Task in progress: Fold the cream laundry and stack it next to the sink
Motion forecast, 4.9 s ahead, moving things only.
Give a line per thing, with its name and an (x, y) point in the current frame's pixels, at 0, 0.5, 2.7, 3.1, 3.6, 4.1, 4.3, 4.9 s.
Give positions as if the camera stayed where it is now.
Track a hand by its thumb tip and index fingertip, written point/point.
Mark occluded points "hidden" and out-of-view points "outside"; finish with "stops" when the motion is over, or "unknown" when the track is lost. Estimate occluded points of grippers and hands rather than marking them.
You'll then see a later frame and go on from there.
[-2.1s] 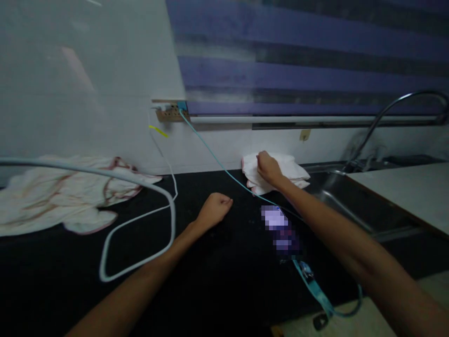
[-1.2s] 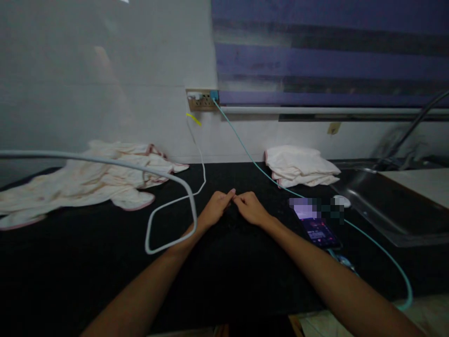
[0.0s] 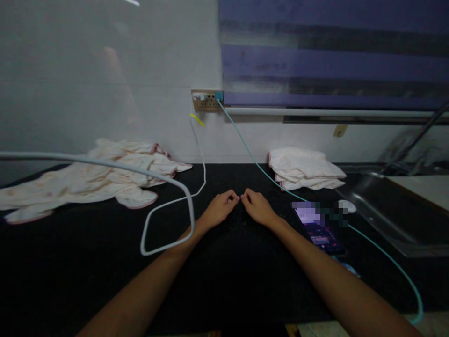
cream pajama trousers: (84, 183) (84, 183) (127, 188) (128, 188) (143, 188) stops
left hand: (240, 199)/(237, 204) (240, 198)/(238, 204) (223, 187)/(227, 182) (235, 192)/(234, 190) (235, 204)/(240, 186) (232, 200)/(229, 203) (233, 202)/(233, 202) (242, 210)/(240, 201)
right hand: (243, 197)/(244, 203) (243, 198)/(244, 203) (228, 217)/(232, 185) (244, 199)/(244, 184) (258, 192)/(256, 188) (254, 188)/(250, 188) (254, 187)/(249, 190) (255, 188)/(253, 195)

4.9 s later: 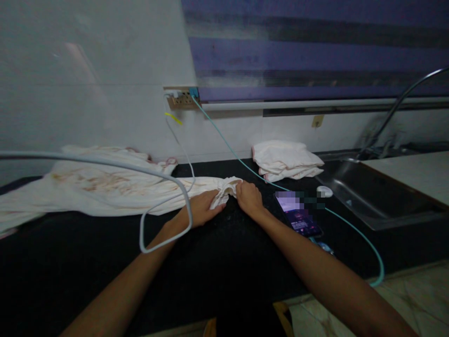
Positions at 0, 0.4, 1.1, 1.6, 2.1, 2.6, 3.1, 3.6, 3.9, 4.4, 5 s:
cream pajama trousers: (114, 193) (114, 195) (116, 194) (133, 208) (141, 212) (144, 212) (146, 215) (146, 218) stops
left hand: (226, 206)/(224, 198) (230, 217)/(233, 207) (201, 199)/(202, 198) (240, 274)/(246, 254) (244, 270)/(250, 259) (254, 263)/(250, 242) (252, 235)/(238, 247) (264, 268)/(260, 252) (250, 225)/(241, 240) (262, 256)/(247, 253) (269, 273)/(267, 263)
right hand: (238, 183)/(237, 190) (242, 185)/(241, 185) (247, 185)/(245, 180) (247, 185)/(241, 184) (260, 192)/(254, 188) (259, 183)/(255, 183) (261, 184)/(257, 171) (258, 191)/(253, 183) (258, 189)/(252, 181) (255, 192)/(249, 186) (254, 194)/(249, 189)

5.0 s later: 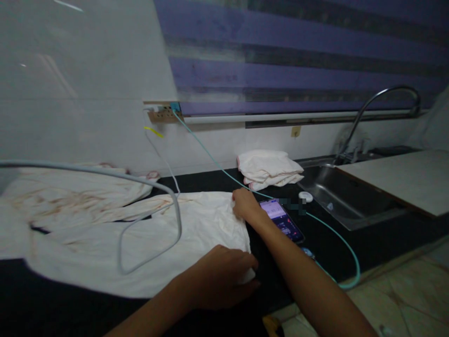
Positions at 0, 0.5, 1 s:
cream pajama trousers: (118, 243) (120, 248) (114, 261)
right hand: (239, 204)/(234, 200) (221, 215)/(217, 204) (199, 287)/(205, 248)

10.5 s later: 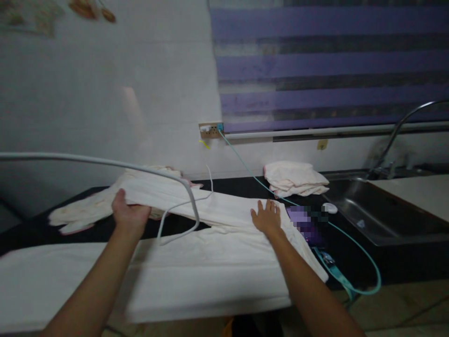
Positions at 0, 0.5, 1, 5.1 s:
cream pajama trousers: (161, 253) (151, 260) (153, 264) (161, 256)
left hand: (130, 188)/(141, 180) (82, 195)/(98, 186) (50, 210)/(63, 201) (311, 291)/(307, 258)
right hand: (252, 211)/(260, 201) (254, 212)/(261, 202) (257, 213)/(262, 203) (282, 202)/(278, 199)

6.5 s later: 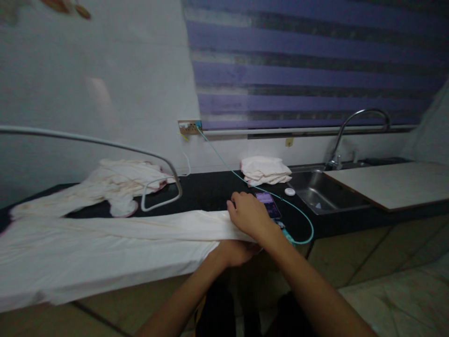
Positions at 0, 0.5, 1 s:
cream pajama trousers: (126, 248) (122, 249) (114, 252)
right hand: (231, 203)/(234, 204) (243, 215)/(239, 210) (232, 228)/(235, 216)

